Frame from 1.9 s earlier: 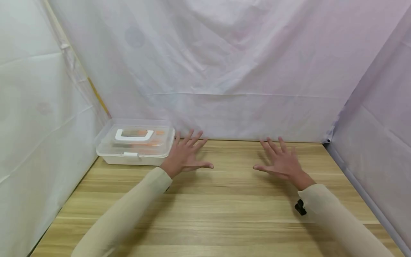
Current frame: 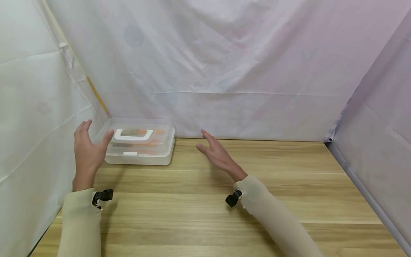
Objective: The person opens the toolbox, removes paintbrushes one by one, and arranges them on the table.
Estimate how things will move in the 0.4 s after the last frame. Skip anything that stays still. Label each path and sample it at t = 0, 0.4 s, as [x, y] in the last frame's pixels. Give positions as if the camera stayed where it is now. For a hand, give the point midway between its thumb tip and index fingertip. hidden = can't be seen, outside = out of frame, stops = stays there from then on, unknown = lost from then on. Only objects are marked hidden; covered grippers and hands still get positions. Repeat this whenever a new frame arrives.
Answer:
left hand: [97, 125] [89, 131]

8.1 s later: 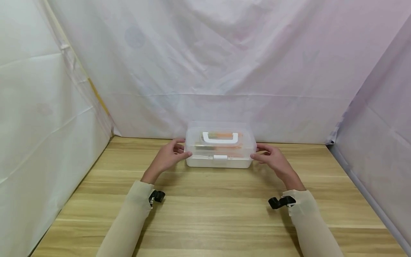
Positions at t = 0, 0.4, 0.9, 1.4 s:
right hand: [253, 150] [252, 157] [235, 168] [227, 168]

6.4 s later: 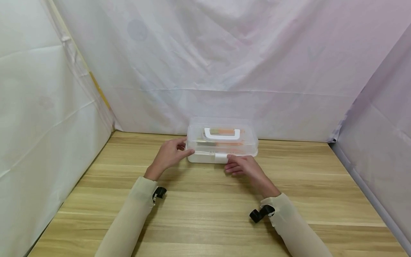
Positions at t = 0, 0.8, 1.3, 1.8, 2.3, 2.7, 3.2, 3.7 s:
right hand: [228, 161] [227, 163] [228, 161] [227, 163] [228, 167] [243, 158] [263, 144] [256, 145]

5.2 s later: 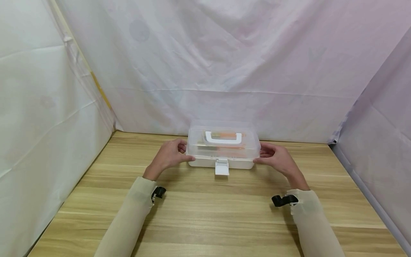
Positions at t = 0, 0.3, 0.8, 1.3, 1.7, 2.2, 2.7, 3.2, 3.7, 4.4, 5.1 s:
left hand: [191, 153] [191, 153] [191, 152] [191, 152] [191, 151] [191, 150] [191, 150] [190, 149] [189, 146] stops
right hand: [257, 152] [257, 153] [256, 152] [256, 152] [256, 151] [256, 151] [257, 150] [258, 149] [259, 148] [260, 145] [260, 143]

